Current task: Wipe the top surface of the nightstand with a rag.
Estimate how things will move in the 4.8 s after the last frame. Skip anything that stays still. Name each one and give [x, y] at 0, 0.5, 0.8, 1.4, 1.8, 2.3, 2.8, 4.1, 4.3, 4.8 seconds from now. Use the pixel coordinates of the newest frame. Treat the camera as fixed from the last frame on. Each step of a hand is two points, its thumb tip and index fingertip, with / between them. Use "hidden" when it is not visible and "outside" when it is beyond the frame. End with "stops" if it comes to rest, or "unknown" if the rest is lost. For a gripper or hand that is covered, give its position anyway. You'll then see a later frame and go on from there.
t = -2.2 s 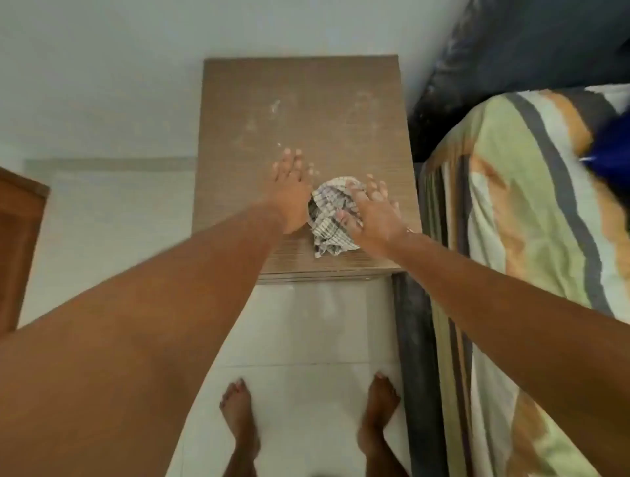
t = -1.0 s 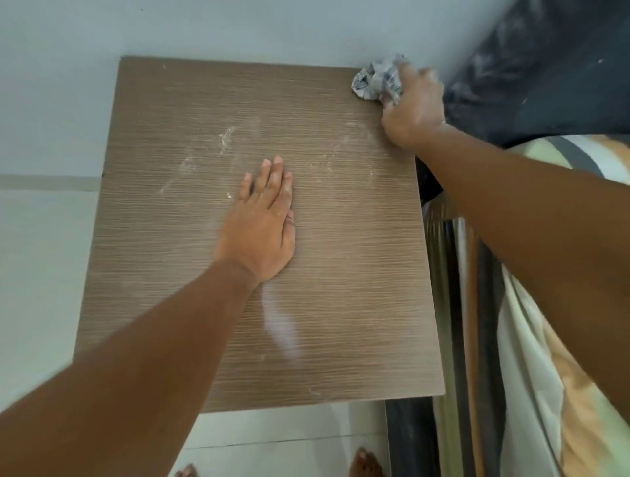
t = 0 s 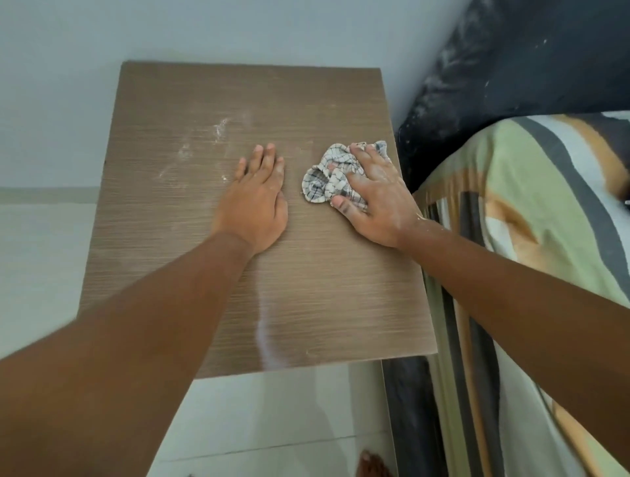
white checkered rag: [341, 173] [360, 284] [364, 343] [380, 263] [368, 51] [291, 81] [280, 163] [269, 403] [261, 319] [295, 59]
left hand: [275, 189]/[276, 153] [276, 189]/[276, 151] [274, 189]/[275, 150] [239, 176]/[237, 136] [242, 171]/[238, 138] [243, 172]/[238, 135] [239, 170]/[235, 134] [233, 168]/[233, 130] [179, 142]/[173, 103] [178, 143]/[172, 107]
right hand: [335, 196]/[341, 180] [350, 319]/[347, 274] [373, 368]/[360, 336] [381, 273]/[375, 264] [371, 58]/[373, 67] [282, 90]/[292, 79] [276, 179]/[273, 156] [291, 423]/[265, 395] [280, 339]/[265, 303] [296, 75]/[316, 46]

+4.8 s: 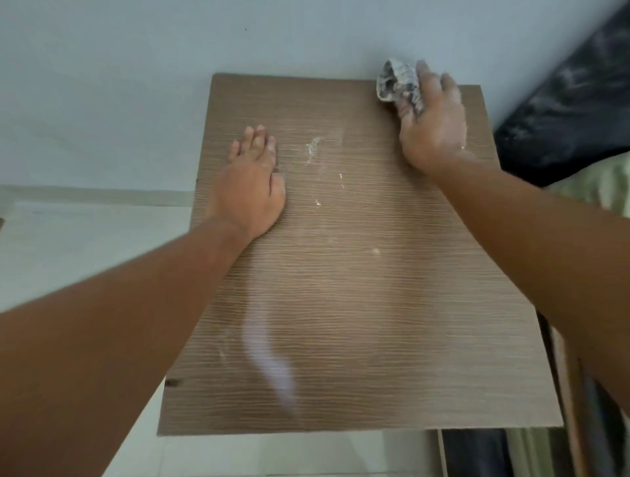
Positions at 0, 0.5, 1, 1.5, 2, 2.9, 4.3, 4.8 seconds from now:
white checkered rag: [400, 84] [333, 100] [319, 199] [314, 314] [316, 437] [362, 87] [244, 318] [232, 409]
left hand: [273, 170]/[269, 131] [273, 171]/[268, 133] [270, 171]/[268, 135] [271, 175]/[267, 138] [270, 174]/[267, 137] [223, 165]/[223, 130] [216, 168]/[215, 135] [216, 168]/[218, 135]
right hand: [401, 101]/[424, 70] [323, 123]/[325, 105] [317, 228]/[307, 199] [320, 351]/[305, 309] [344, 469]/[303, 445] [347, 100]/[365, 84] [252, 355]/[237, 312] [260, 443]/[233, 407]

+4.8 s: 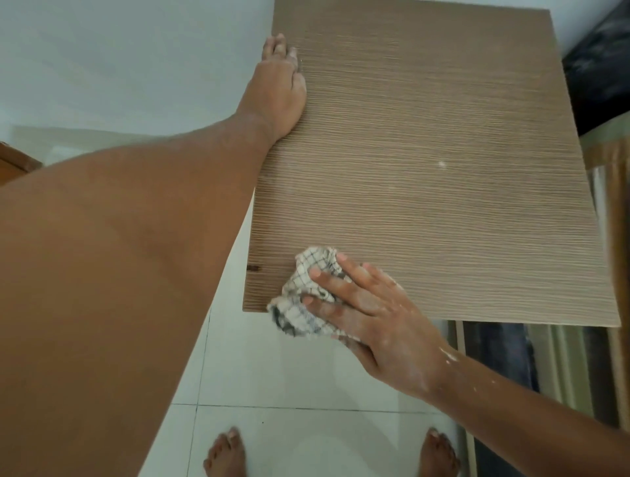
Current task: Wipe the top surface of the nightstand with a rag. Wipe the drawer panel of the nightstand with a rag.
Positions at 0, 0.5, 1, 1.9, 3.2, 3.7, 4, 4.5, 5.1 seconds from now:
white checkered rag: [309, 292] [355, 153] outside [267, 83] [263, 321] [357, 341] [384, 359] [268, 327] [434, 324]
wood-grain drawer: hidden hidden hidden hidden [345, 368] [341, 365] [356, 373] [375, 374] [382, 376]
left hand: [287, 74]/[287, 45] [274, 82]/[269, 63] [273, 84]/[265, 59] [258, 131]/[268, 132] [231, 277]/[257, 295] [247, 329]/[260, 311] [252, 332]/[260, 318] [253, 335]/[264, 320] [252, 336]/[265, 322]
right hand: [336, 322]/[310, 290] [372, 184]/[363, 138] outside/[370, 5] [278, 103]/[272, 77] [298, 333]/[277, 319] [374, 352]/[376, 354] [388, 366]/[412, 380] [290, 338]/[278, 317] [447, 340]/[449, 325]

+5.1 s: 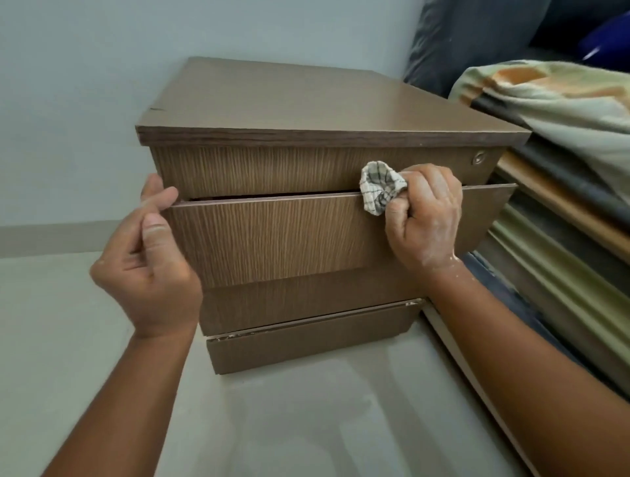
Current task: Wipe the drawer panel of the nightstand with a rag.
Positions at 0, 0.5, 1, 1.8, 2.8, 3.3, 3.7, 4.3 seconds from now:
white checkered rag: [382, 187] [486, 176] [498, 147] [268, 219] [491, 215] [334, 234] [226, 275] [222, 293]
wood-grain drawer: [346, 234] [341, 237] [337, 224] [326, 223] stops
wood-grain drawer: [320, 300] [320, 300] [320, 300] [320, 300] [320, 300] [318, 293] [336, 300] [337, 298]
left hand: [148, 223]/[169, 194] [155, 226]/[165, 195] [165, 214]/[138, 175] [175, 220]/[153, 183] [166, 247]/[158, 229] [184, 304]/[189, 279] [190, 309]/[188, 291] [188, 315]/[186, 286]
right hand: [402, 192]/[397, 185] [508, 187]/[501, 184] [509, 171]/[515, 150] [272, 238]/[267, 204] [480, 228]/[483, 220] [332, 258]/[346, 221] [255, 284]/[237, 256] [244, 294]/[240, 285]

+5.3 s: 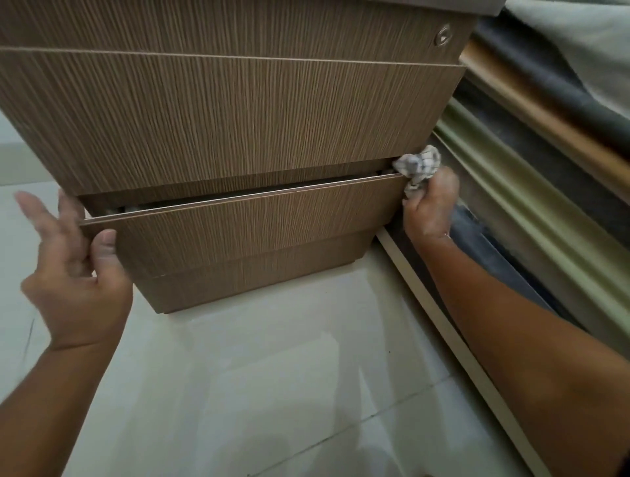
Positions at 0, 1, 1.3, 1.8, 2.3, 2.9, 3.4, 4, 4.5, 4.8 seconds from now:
white checkered rag: [417, 166] [139, 222] [201, 219] [313, 201] [405, 185] [292, 227] [237, 250] [150, 291] [223, 273] [298, 255]
wood-grain drawer: [264, 228] [265, 216] stops
wood-grain drawer: [261, 273] [261, 273] [261, 273] [261, 273] [261, 273] [257, 274] [268, 270] [272, 280] stops
left hand: [96, 228]/[55, 197] [122, 222]/[35, 177] [116, 237]/[73, 189] [128, 243]/[129, 196] [134, 242]/[130, 200] [135, 285]/[136, 274] [139, 292]/[142, 275] [133, 319]/[142, 308] [136, 309]/[137, 280] [139, 307]/[140, 279]
right hand: [422, 185]/[421, 171] [162, 241]/[129, 205] [211, 232]/[194, 204] [302, 217]/[317, 183] [377, 206]/[389, 199] [287, 248]/[296, 214] [237, 268]/[233, 239] [175, 302]/[157, 278] [241, 275]/[235, 263] [312, 260]/[308, 247]

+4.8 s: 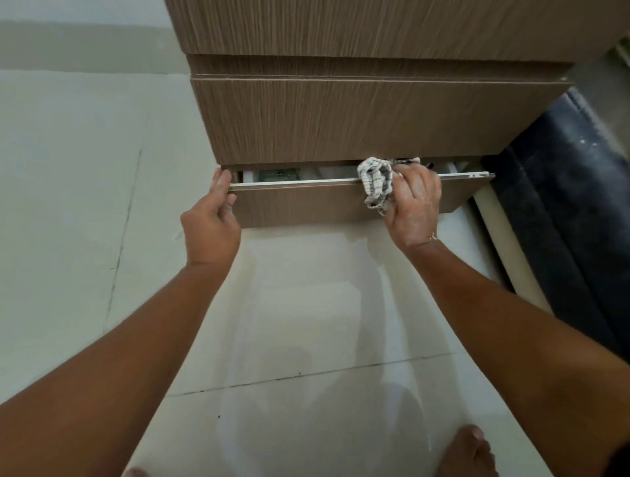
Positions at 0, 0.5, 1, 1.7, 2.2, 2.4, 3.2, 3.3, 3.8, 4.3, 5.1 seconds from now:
white checkered rag: [379, 182] [471, 173] [462, 162] [261, 193] [298, 198] [333, 198] [452, 175] [456, 174] [405, 175] [297, 174] [345, 193]
wood-grain drawer: [354, 202] [345, 201] [343, 190] [347, 185] stops
left hand: [218, 203]/[220, 176] [221, 198]/[182, 160] [215, 189]/[169, 135] [226, 196]/[216, 143] [239, 201]/[243, 147] [239, 200]/[238, 151] [238, 196]/[237, 148] [237, 196]/[233, 147] [238, 200]/[231, 153] [234, 200]/[237, 148] [210, 208]/[184, 177]
right hand: [394, 190]/[392, 174] [479, 186]/[478, 171] [451, 181]/[469, 154] [265, 207]/[249, 184] [314, 213]/[302, 189] [339, 213]/[332, 188] [438, 185]/[478, 151] [443, 184]/[473, 153] [399, 193]/[408, 162] [292, 192]/[274, 174] [349, 198]/[338, 189]

